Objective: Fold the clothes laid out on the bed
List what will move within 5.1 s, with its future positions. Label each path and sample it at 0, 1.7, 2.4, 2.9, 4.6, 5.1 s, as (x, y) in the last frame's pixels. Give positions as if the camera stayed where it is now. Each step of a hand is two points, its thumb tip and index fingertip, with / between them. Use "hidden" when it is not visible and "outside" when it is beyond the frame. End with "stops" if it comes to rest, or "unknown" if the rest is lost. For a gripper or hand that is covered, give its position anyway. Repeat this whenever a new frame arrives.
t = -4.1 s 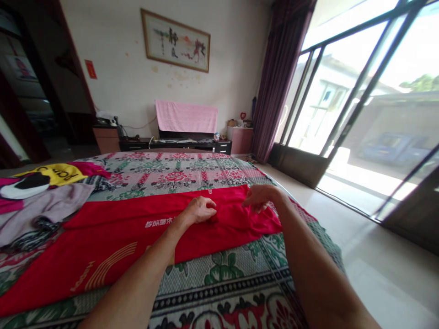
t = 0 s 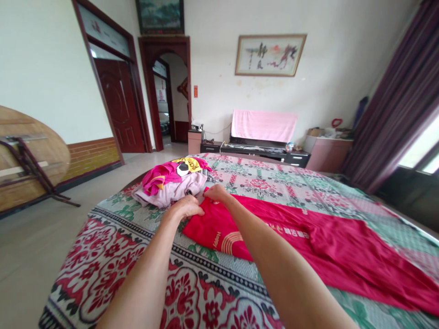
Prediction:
red printed T-shirt: (292, 241) (312, 243) (325, 245) (321, 244) (315, 240) (323, 246)
right hand: (203, 195)/(206, 200) (265, 204)/(256, 195) (274, 207)/(263, 199) (270, 204)/(264, 198) (255, 208)/(252, 210) (266, 236)/(262, 232)

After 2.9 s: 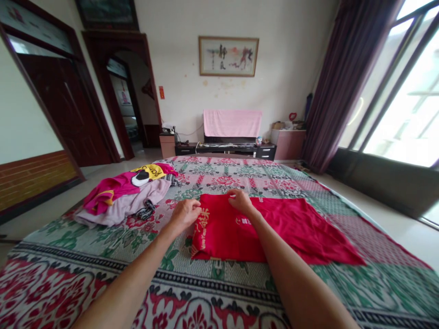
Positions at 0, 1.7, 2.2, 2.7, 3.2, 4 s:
right hand: (231, 199)/(226, 194) (214, 205)/(212, 208) (223, 230)/(220, 228) (226, 234)/(221, 230) (223, 245)/(218, 231) (223, 245)/(218, 231)

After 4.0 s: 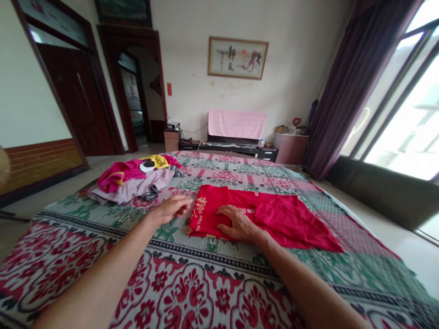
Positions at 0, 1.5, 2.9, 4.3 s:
red printed T-shirt: (259, 217) (243, 214) (247, 218) (247, 218)
left hand: (194, 203)/(188, 208) (178, 210)/(174, 212) (231, 211)/(231, 212) (223, 210)/(220, 199)
right hand: (218, 226)/(215, 215) (192, 182)/(192, 187) (234, 187)/(236, 191) (241, 198)/(236, 194)

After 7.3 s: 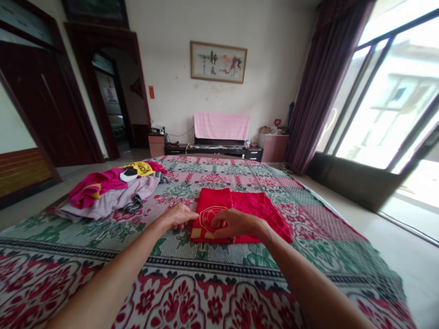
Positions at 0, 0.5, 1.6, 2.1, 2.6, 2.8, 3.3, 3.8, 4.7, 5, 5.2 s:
red printed T-shirt: (239, 210) (238, 214) (213, 214) (211, 217) (213, 218) (215, 221) (209, 218) (203, 213) (195, 214) stops
left hand: (199, 215)/(191, 221) (204, 197)/(198, 202) (186, 195)/(180, 198) (187, 195)/(180, 198) (199, 191)/(197, 191) (224, 205)/(225, 203) (255, 232)/(253, 232) (237, 213)/(239, 215) (176, 215)/(178, 220) (172, 219)/(174, 223) (176, 219)/(175, 224)
right hand: (215, 232)/(215, 231) (211, 241)/(213, 237) (186, 240)/(187, 238) (236, 195)/(234, 193) (248, 195)/(248, 194) (247, 197)/(246, 197) (249, 198)/(246, 197) (246, 189)/(244, 192) (196, 177)/(195, 178) (190, 178)/(190, 180) (187, 181)/(188, 183)

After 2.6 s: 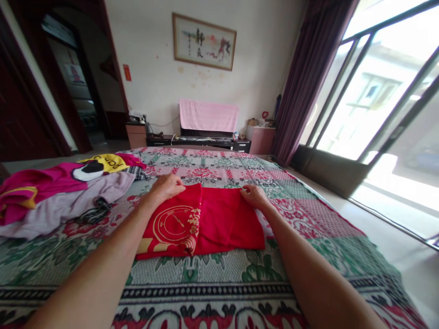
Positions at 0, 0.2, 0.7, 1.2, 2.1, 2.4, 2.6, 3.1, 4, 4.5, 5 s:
red printed T-shirt: (202, 219) (205, 222) (198, 219) (191, 216) (180, 219) (178, 219) (180, 220) (180, 219) (187, 211) (193, 214) (192, 213)
left hand: (184, 189)/(182, 189) (216, 206)/(217, 202) (254, 237)/(250, 235) (232, 216)/(234, 217) (152, 227)/(156, 232) (147, 231)/(150, 237) (152, 232)/(152, 237) (159, 227)/(135, 232) (157, 198)/(163, 195) (154, 193)/(149, 198) (158, 206)/(151, 209)
right hand: (242, 191)/(241, 190) (241, 193)/(239, 192) (243, 194)/(239, 192) (240, 184)/(238, 188) (181, 172)/(180, 174) (174, 174)/(173, 176) (170, 178)/(171, 180) (195, 183)/(196, 185) (210, 191)/(210, 196) (219, 186)/(219, 189) (204, 192)/(200, 191)

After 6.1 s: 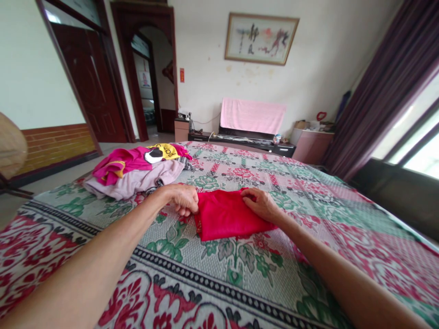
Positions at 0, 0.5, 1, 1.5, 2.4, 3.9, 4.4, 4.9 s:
left hand: (194, 212)/(191, 214) (198, 198)/(196, 198) (204, 199)/(198, 200) (202, 198)/(196, 200) (199, 198)/(196, 197) (199, 197)/(199, 186) (200, 200)/(201, 184) (199, 199)/(200, 188)
right hand: (246, 198)/(240, 197) (265, 188)/(261, 187) (262, 192)/(257, 194) (258, 195)/(256, 198) (258, 195)/(259, 198) (260, 204)/(271, 210) stops

